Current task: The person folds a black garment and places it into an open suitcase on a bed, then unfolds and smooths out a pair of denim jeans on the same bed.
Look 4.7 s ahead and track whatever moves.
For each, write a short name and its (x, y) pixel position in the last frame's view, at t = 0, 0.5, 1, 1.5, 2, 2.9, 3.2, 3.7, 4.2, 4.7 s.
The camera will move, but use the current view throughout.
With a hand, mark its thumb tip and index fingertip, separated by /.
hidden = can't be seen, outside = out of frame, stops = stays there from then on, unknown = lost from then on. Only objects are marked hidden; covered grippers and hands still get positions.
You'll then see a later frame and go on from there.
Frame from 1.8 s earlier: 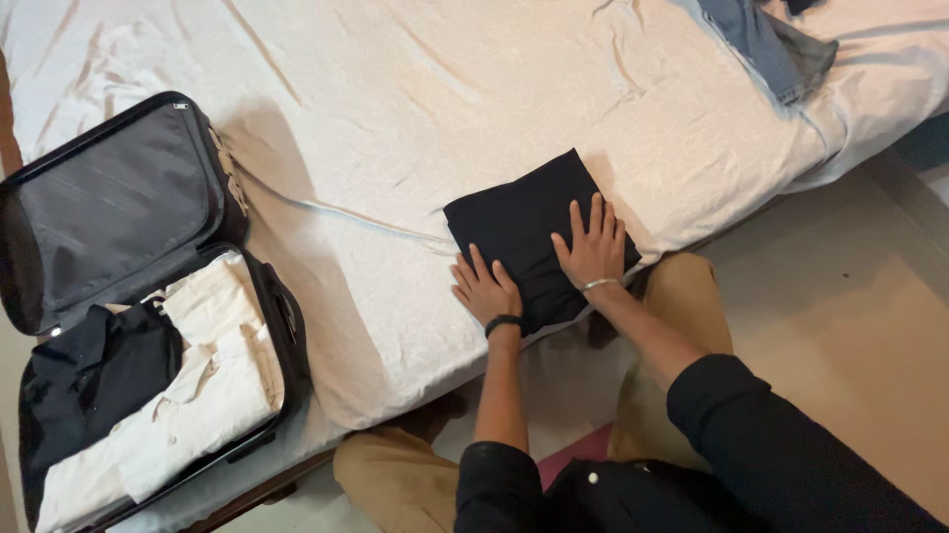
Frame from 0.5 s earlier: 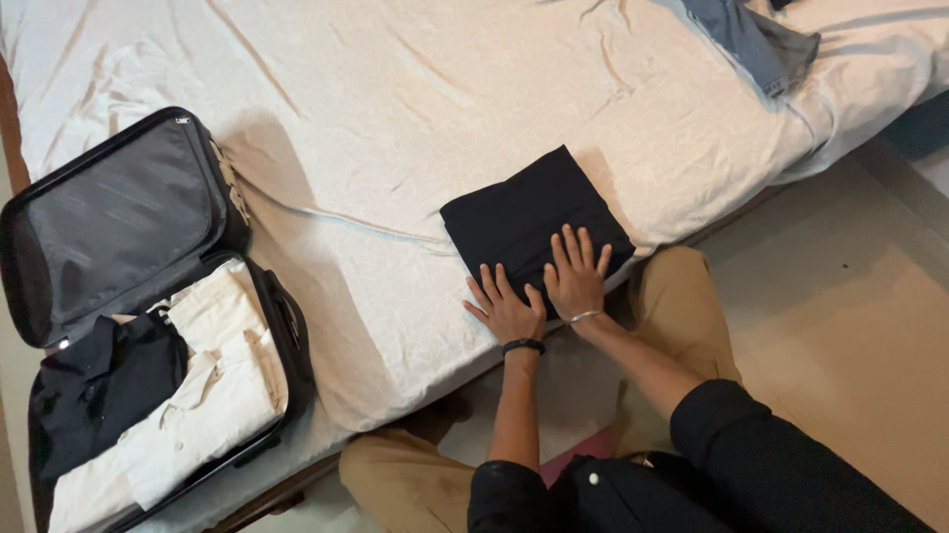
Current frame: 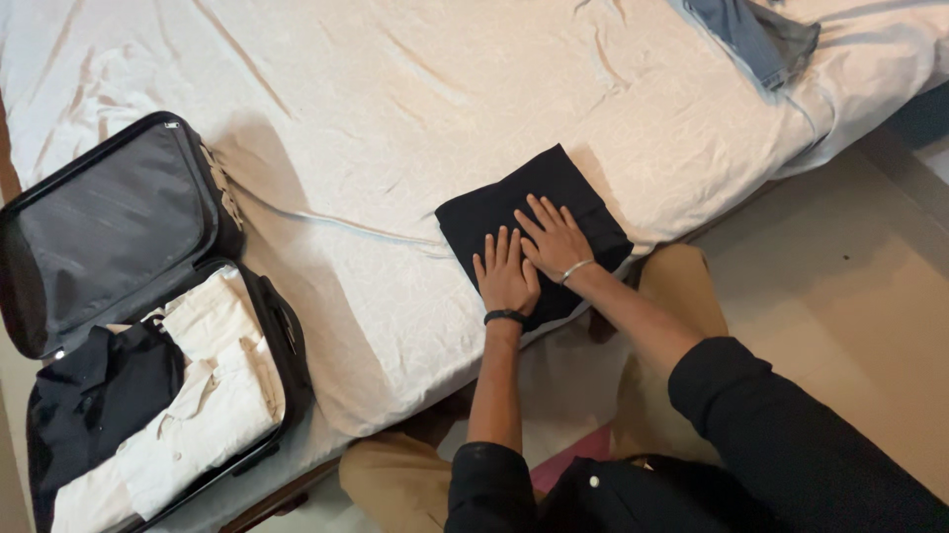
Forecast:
folded black garment: (531, 231) (531, 231) (531, 231) (531, 231) (532, 229) (512, 212) (474, 243) (481, 283) (473, 263) (468, 255)
left hand: (527, 263)/(515, 231) (517, 232)/(504, 197) (491, 204)/(464, 187) (485, 224)/(458, 208) (493, 252)/(454, 254) (434, 261)/(433, 249) (400, 274)/(417, 266) (411, 323)/(430, 304) (419, 286)/(394, 267) (464, 269)/(439, 245)
right hand: (523, 241)/(520, 210) (513, 223)/(516, 176) (508, 200)/(510, 162) (529, 187)/(544, 150) (555, 216)/(578, 179) (555, 204)/(548, 188) (546, 206)/(525, 195) (549, 223)/(551, 199) (508, 214)/(511, 192) (500, 225)/(515, 213)

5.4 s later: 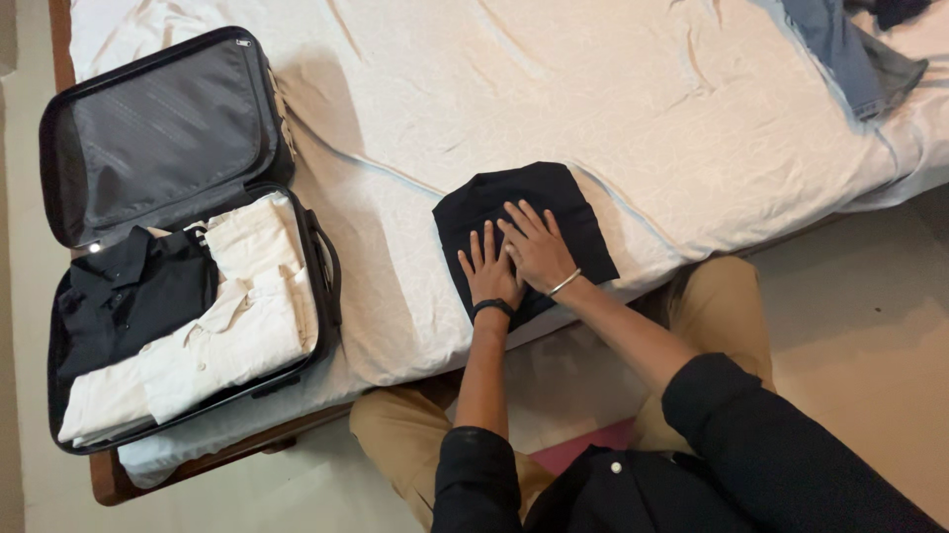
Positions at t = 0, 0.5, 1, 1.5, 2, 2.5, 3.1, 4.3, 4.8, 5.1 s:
left hand: (523, 259)/(507, 226) (518, 250)/(496, 206) (514, 226)/(481, 195) (475, 230)/(443, 217) (478, 281)/(451, 264) (493, 300)/(465, 279) (510, 274)/(496, 244) (497, 262)/(477, 239) (498, 262)/(476, 240) (509, 257)/(500, 218)
right hand: (508, 248)/(502, 221) (511, 238)/(527, 187) (508, 206)/(539, 166) (535, 215)/(571, 177) (562, 255)/(584, 223) (573, 271)/(591, 237) (518, 263)/(519, 235) (519, 268)/(531, 229) (545, 269)/(558, 229) (532, 248)/(537, 205)

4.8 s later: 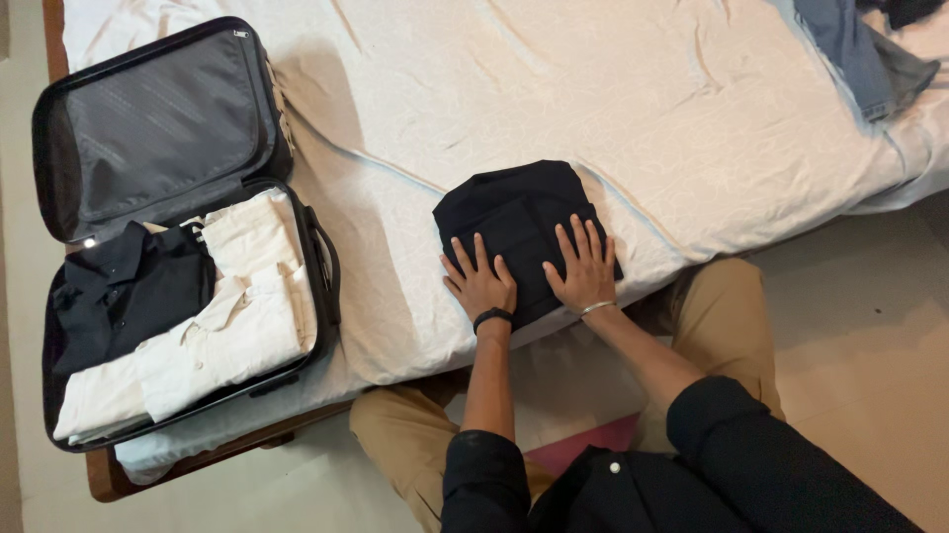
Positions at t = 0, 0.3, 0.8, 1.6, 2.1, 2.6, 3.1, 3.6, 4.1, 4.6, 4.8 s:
folded black garment: (525, 241) (525, 241) (525, 241) (525, 241) (525, 241) (525, 241) (518, 244) (521, 217) (512, 266) stops
left hand: (499, 258)/(477, 235) (510, 253)/(501, 213) (507, 214)/(492, 186) (471, 225)/(447, 208) (473, 262)/(446, 244) (471, 273)/(446, 255) (466, 265)/(461, 258) (433, 235)/(431, 227) (420, 277)/(416, 269) (454, 276)/(450, 269) (447, 276)/(443, 262)
right hand: (547, 265)/(560, 224) (533, 243)/(539, 200) (513, 214)/(516, 175) (531, 211)/(553, 167) (554, 241)/(575, 203) (555, 250)/(574, 213) (575, 235)/(576, 223) (592, 178)/(581, 169) (591, 231)/(583, 224) (568, 244)/(574, 216) (564, 240)/(570, 209)

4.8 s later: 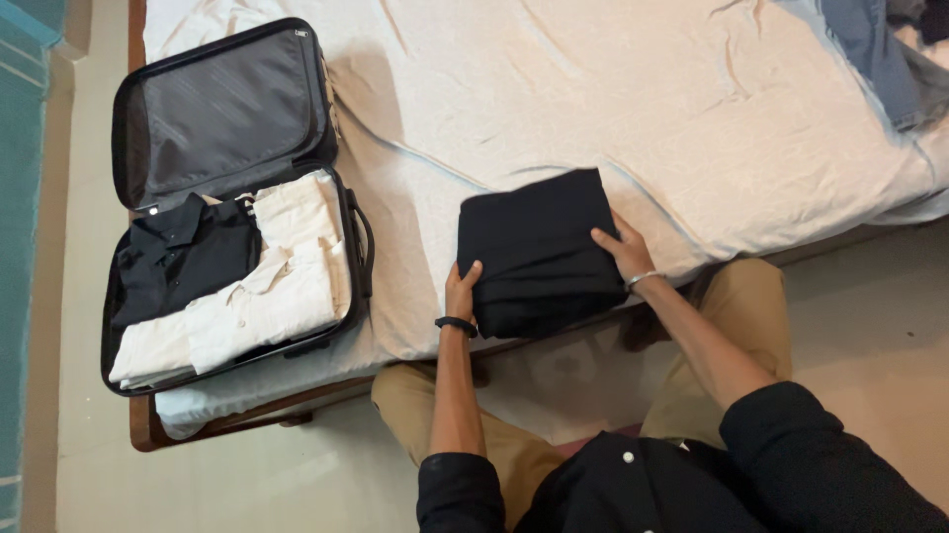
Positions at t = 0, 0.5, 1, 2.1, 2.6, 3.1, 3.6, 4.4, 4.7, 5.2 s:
folded black garment: (540, 252) (534, 248) (528, 249) (440, 244) (365, 240) (304, 243) (251, 273) (235, 292) (229, 262) (260, 265)
left hand: (478, 262)/(475, 249) (477, 261)/(466, 251) (477, 267)/(464, 251) (387, 260)/(382, 241) (321, 256)/(312, 237) (264, 263)/(257, 243) (218, 294)/(204, 283) (206, 316)/(200, 302) (205, 289)/(197, 272) (238, 289)/(193, 275)
right hand: (593, 232)/(600, 204) (579, 237)/(600, 203) (580, 244)/(595, 199) (501, 232)/(512, 179) (433, 226)/(436, 168) (377, 228)/(380, 170) (323, 256)/(323, 204) (305, 270)/(307, 235) (310, 243)/(311, 200) (330, 250)/(309, 209)

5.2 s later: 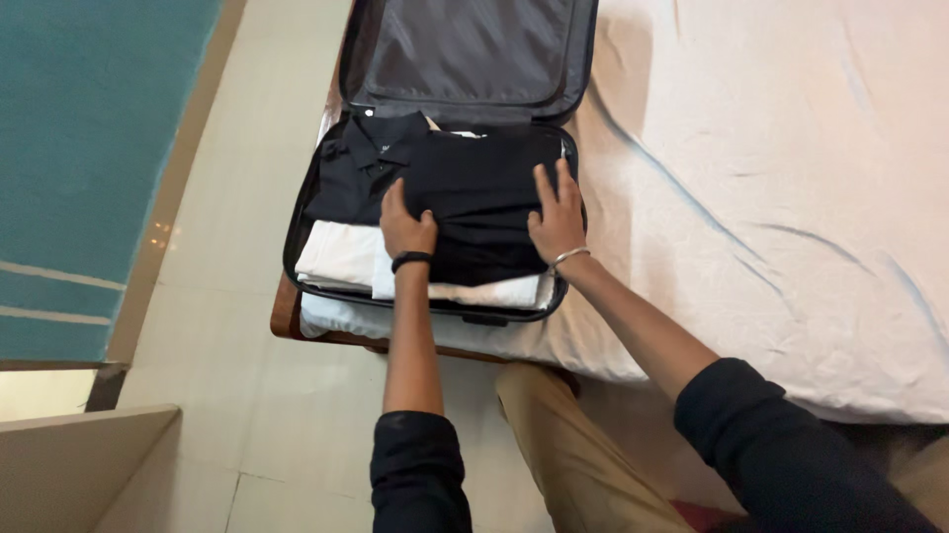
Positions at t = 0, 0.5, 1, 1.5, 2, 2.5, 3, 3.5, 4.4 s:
left hand: (427, 210)/(398, 178) (479, 215)/(451, 188) (481, 218)/(455, 193) (475, 222)/(443, 197) (478, 227)/(446, 204) (478, 231)/(443, 206) (497, 258)/(446, 229) (505, 282)/(454, 254) (557, 292)/(519, 262)
right hand: (533, 214)/(540, 166) (525, 246)/(513, 194) (524, 251)/(516, 202) (517, 244)/(523, 210) (504, 258)/(527, 214) (507, 264)/(527, 216) (510, 285)/(523, 234) (515, 304)/(523, 258) (575, 316)/(566, 276)

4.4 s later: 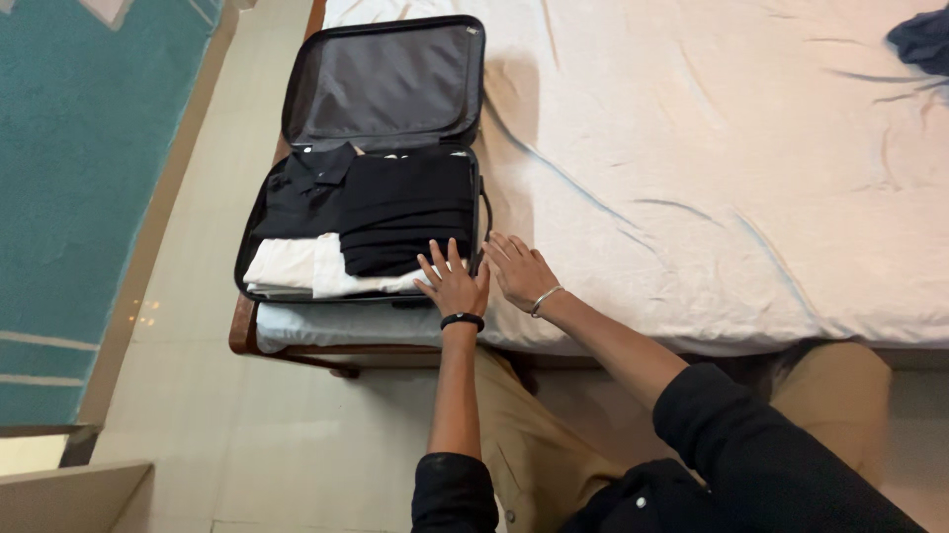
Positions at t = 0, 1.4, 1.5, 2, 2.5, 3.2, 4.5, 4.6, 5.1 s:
blue denim jeans: (922, 41) (922, 41) (922, 41) (922, 41) (922, 41) (922, 41) outside outside outside
left hand: (485, 261)/(450, 241) (644, 274)/(615, 237) (659, 275)/(631, 237) (720, 282)/(697, 239) (795, 288)/(777, 241) (942, 234)/(940, 189) outside outside outside
right hand: (499, 275)/(487, 243) (654, 289)/(650, 256) (669, 290)/(666, 258) (730, 292)/(731, 259) (797, 291)/(806, 261) outside outside outside outside

